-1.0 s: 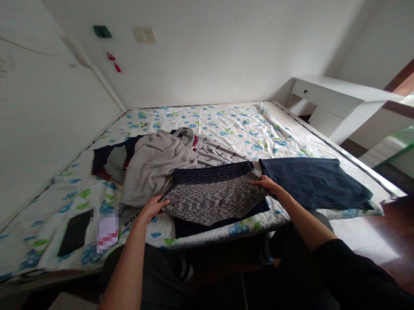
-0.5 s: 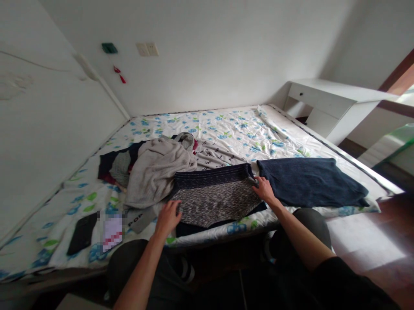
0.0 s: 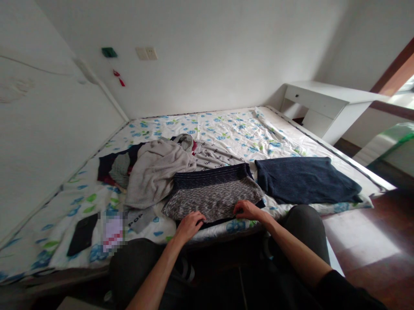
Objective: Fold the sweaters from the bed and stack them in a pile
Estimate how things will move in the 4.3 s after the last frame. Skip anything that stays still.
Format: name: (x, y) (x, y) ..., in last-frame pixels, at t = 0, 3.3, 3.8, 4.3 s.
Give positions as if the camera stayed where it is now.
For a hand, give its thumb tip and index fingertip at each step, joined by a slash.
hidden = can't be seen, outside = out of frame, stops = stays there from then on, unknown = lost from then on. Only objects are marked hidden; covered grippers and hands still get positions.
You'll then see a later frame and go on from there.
left hand: (200, 222)/(205, 222) (193, 211)/(194, 204) (193, 217)/(198, 217) (197, 225)/(198, 227)
right hand: (239, 216)/(235, 216) (248, 189)/(252, 189) (250, 193)/(255, 194) (258, 196)/(262, 199)

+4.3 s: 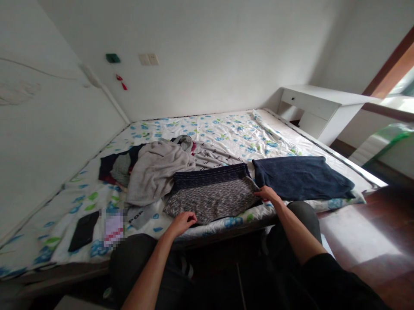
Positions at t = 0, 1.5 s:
left hand: (195, 221)/(196, 223) (173, 211)/(171, 214)
right hand: (255, 194)/(259, 197) (254, 189)/(257, 188)

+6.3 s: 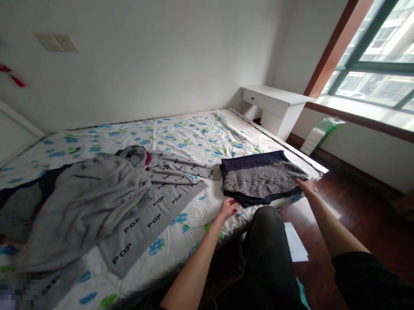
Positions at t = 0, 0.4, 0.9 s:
left hand: (239, 201)/(234, 200) (146, 228)/(144, 224) (98, 248)/(101, 238)
right hand: (295, 178)/(308, 177) (263, 181)/(262, 177) (222, 227)/(218, 225)

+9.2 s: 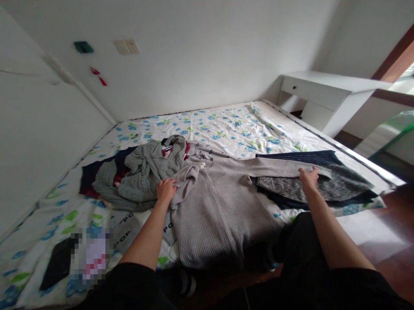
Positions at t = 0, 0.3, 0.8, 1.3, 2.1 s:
light gray ribbed sweater: (220, 207) (222, 208) (221, 207) (220, 203) (216, 199)
left hand: (175, 186)/(177, 183) (194, 169)/(194, 169) (204, 197)/(211, 184) (194, 173)/(194, 171) (247, 183)/(247, 179)

